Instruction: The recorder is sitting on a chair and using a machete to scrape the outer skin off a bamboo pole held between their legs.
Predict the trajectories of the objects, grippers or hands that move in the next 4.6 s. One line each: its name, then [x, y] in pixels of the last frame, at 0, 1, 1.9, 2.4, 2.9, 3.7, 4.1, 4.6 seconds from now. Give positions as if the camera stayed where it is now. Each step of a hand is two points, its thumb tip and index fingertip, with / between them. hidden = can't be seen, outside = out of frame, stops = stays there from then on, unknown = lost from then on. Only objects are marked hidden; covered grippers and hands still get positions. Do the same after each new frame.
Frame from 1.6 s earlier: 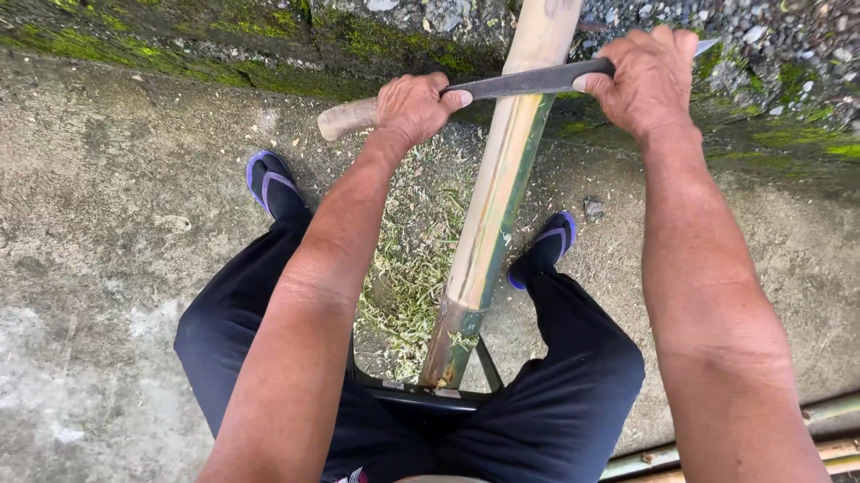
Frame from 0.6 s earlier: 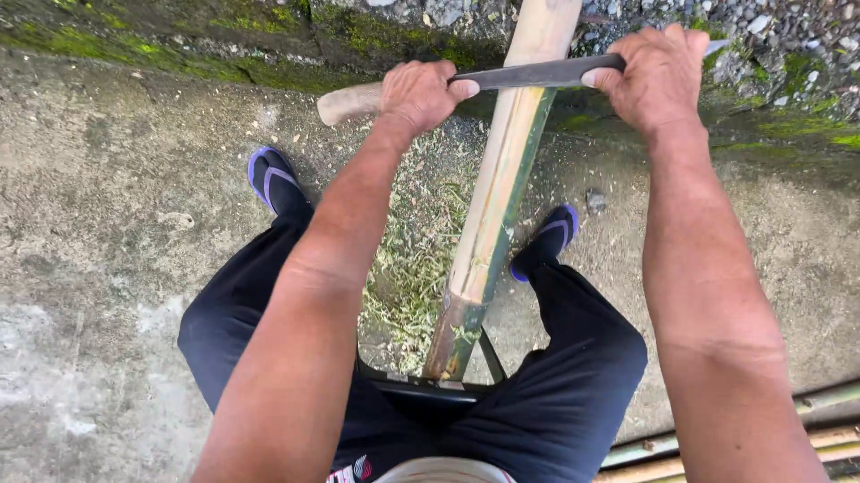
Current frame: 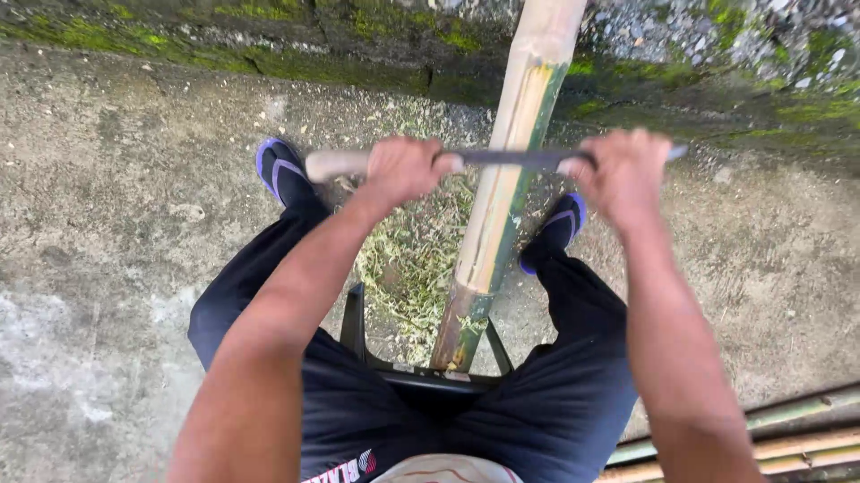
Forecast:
machete with wooden handle: [494, 158] [513, 107] [472, 221] [487, 186] [474, 227] [464, 239] [507, 75] [515, 53]
left hand: [465, 160]/[429, 168] [466, 125]/[433, 132] [443, 219]/[412, 223] [451, 195]/[420, 201] [442, 232]/[418, 235] [440, 244]/[416, 240] [462, 91]/[439, 105] [466, 76]/[449, 91]
right hand: [558, 168]/[578, 156] [567, 121]/[588, 108] [533, 232]/[550, 217] [540, 203]/[562, 194] [531, 245]/[549, 230] [523, 263]/[542, 249] [556, 80]/[579, 63] [567, 44]/[585, 28]

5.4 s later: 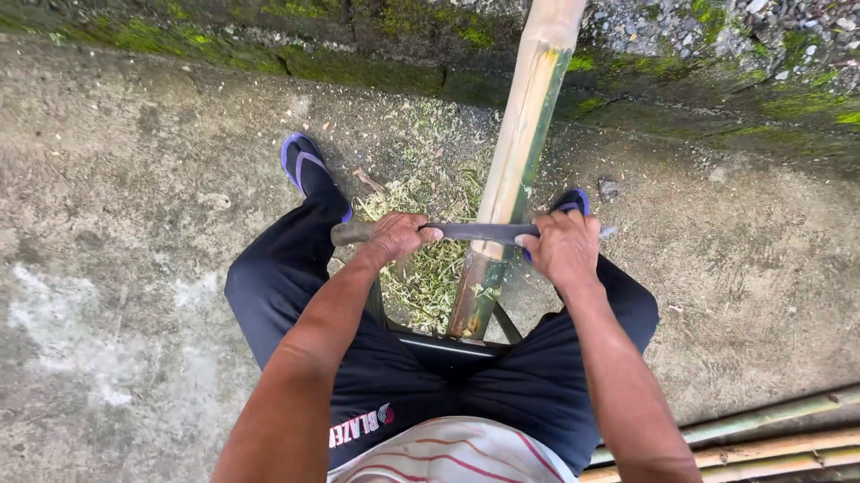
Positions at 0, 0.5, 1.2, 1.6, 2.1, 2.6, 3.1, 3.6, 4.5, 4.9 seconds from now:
machete with wooden handle: [473, 232] [521, 70] [476, 229] [515, 83] [481, 190] [482, 194] [511, 102] [479, 195] [504, 124] [472, 204]
left hand: [442, 234]/[422, 236] [478, 89]/[459, 103] [444, 223]/[421, 232] [467, 100]/[450, 117] [447, 189]/[421, 198] [444, 193]/[419, 205] [463, 123]/[443, 129] [442, 197]/[419, 208] [462, 139]/[442, 145] [442, 200]/[424, 209]
right hand: [520, 236]/[537, 222] [563, 63]/[582, 50] [518, 232]/[537, 221] [561, 94]/[586, 91] [528, 194]/[551, 189] [531, 198]/[549, 184] [552, 102]/[570, 97] [519, 198]/[538, 184] [539, 127]/[562, 116] [514, 203]/[534, 195]

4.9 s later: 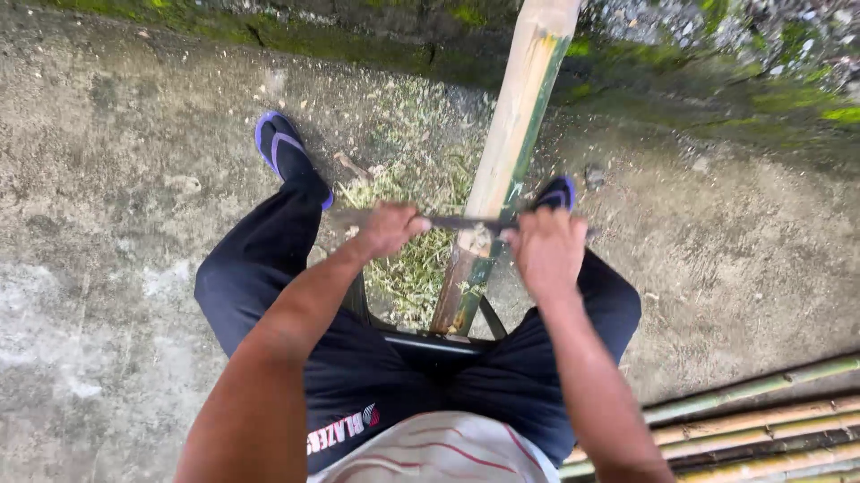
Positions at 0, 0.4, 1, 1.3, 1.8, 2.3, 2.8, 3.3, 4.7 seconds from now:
machete with wooden handle: [464, 223] [491, 132] [474, 171] [467, 209] [470, 197] [454, 250] [458, 231] [459, 238] [468, 187]
left hand: [432, 216]/[413, 224] [453, 146]/[429, 156] [437, 182]/[416, 190] [431, 209]/[414, 216] [433, 204]/[416, 208] [418, 244]/[406, 243] [425, 236]/[407, 238] [426, 232]/[405, 229] [439, 196]/[420, 197]
right hand: [508, 226]/[528, 218] [537, 138]/[555, 125] [511, 179]/[529, 167] [503, 207]/[524, 197] [509, 203]/[527, 191] [491, 254]/[515, 244] [503, 249]/[524, 244] [508, 244]/[528, 237] [527, 205]/[544, 194]

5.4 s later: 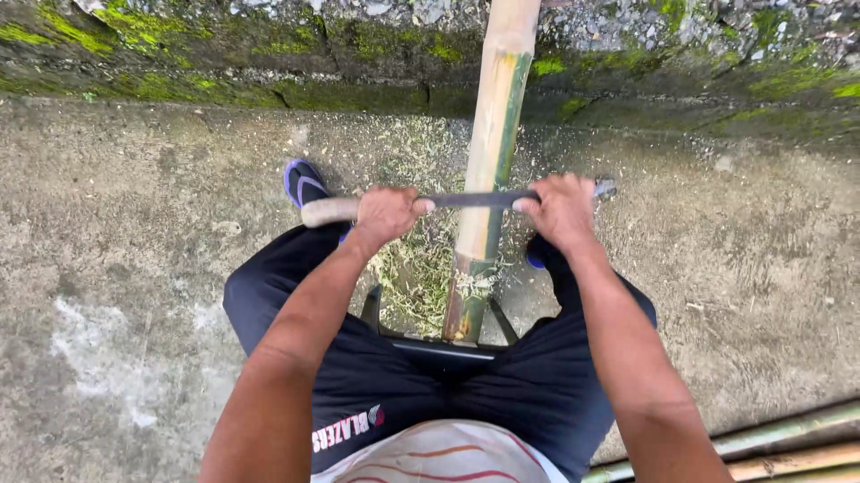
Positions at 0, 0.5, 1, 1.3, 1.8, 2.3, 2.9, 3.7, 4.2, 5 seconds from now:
machete with wooden handle: [461, 200] [486, 62] [465, 170] [451, 260] [455, 262] [465, 222] [468, 231] [468, 249] [467, 259] [463, 229]
left hand: [430, 209]/[411, 215] [451, 78]/[426, 90] [435, 177]/[410, 185] [425, 263]/[402, 263] [433, 256]/[406, 258] [440, 236]/[420, 239] [446, 245]/[424, 242] [438, 244]/[423, 245] [441, 253]/[428, 252] [437, 237]/[423, 235]
right hand: [515, 208]/[528, 198] [539, 62]/[557, 51] [517, 172]/[533, 158] [506, 268]/[521, 252] [514, 267]/[526, 250] [530, 244]/[543, 239] [532, 252]/[545, 247] [531, 253]/[545, 246] [522, 268]/[534, 258] [511, 245]/[527, 235]

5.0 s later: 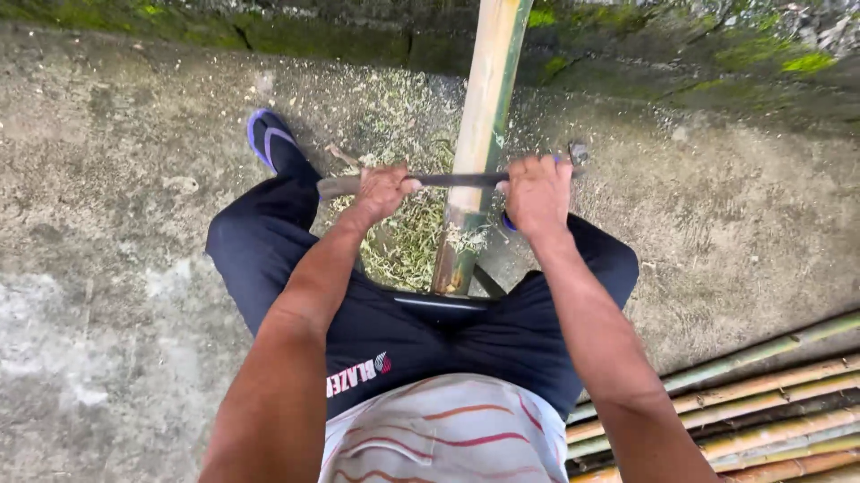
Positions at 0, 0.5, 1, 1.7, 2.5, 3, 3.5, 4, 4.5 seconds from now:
machete with wooden handle: [450, 180] [447, 187] [442, 112] outside outside [446, 17] [432, 141] [450, 38] outside
left hand: [423, 190]/[408, 191] [427, 186]/[405, 185] [425, 116]/[394, 124] outside outside [449, 17]/[418, 25] [436, 141]/[410, 147] [448, 34]/[415, 44] outside
right hand: [500, 190]/[514, 180] [513, 192]/[518, 181] [505, 117]/[509, 107] outside outside [508, 29]/[523, 1] [496, 145]/[511, 126] [519, 47]/[530, 22] outside

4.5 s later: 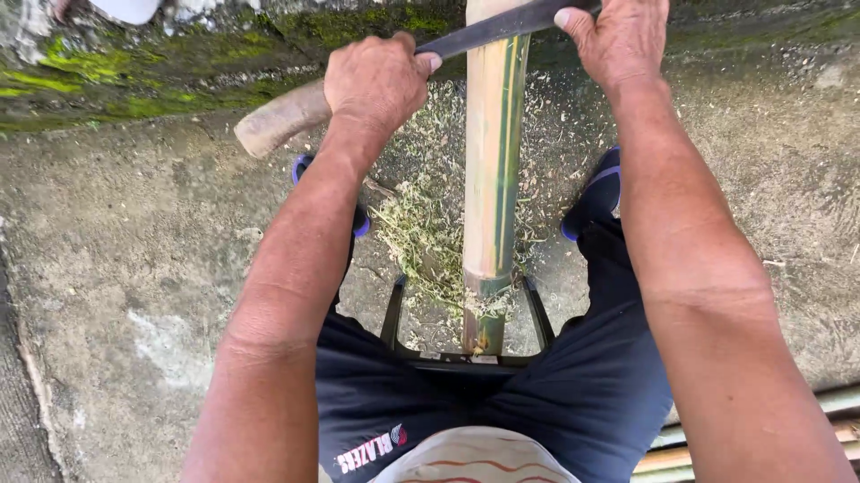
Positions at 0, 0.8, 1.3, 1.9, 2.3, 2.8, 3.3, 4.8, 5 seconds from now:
machete with wooden handle: [460, 42] [444, 245] [441, 145] [441, 91] [439, 249] [435, 116] [438, 167] [432, 216] [435, 175]
left hand: [436, 61]/[405, 65] [433, 260]/[407, 262] [427, 156]/[394, 163] [416, 110]/[388, 113] [417, 254]/[392, 256] [414, 128]/[381, 135] [407, 173]/[377, 180] [412, 222]/[382, 228] [416, 185]/[386, 193]
right hand: [560, 24]/outside [530, 230]/[550, 201] [540, 127]/[561, 92] [535, 66]/[552, 32] [521, 233]/[544, 205] [537, 104]/[554, 65] [530, 144]/[550, 116] [522, 189]/[545, 167] [530, 149]/[551, 123]

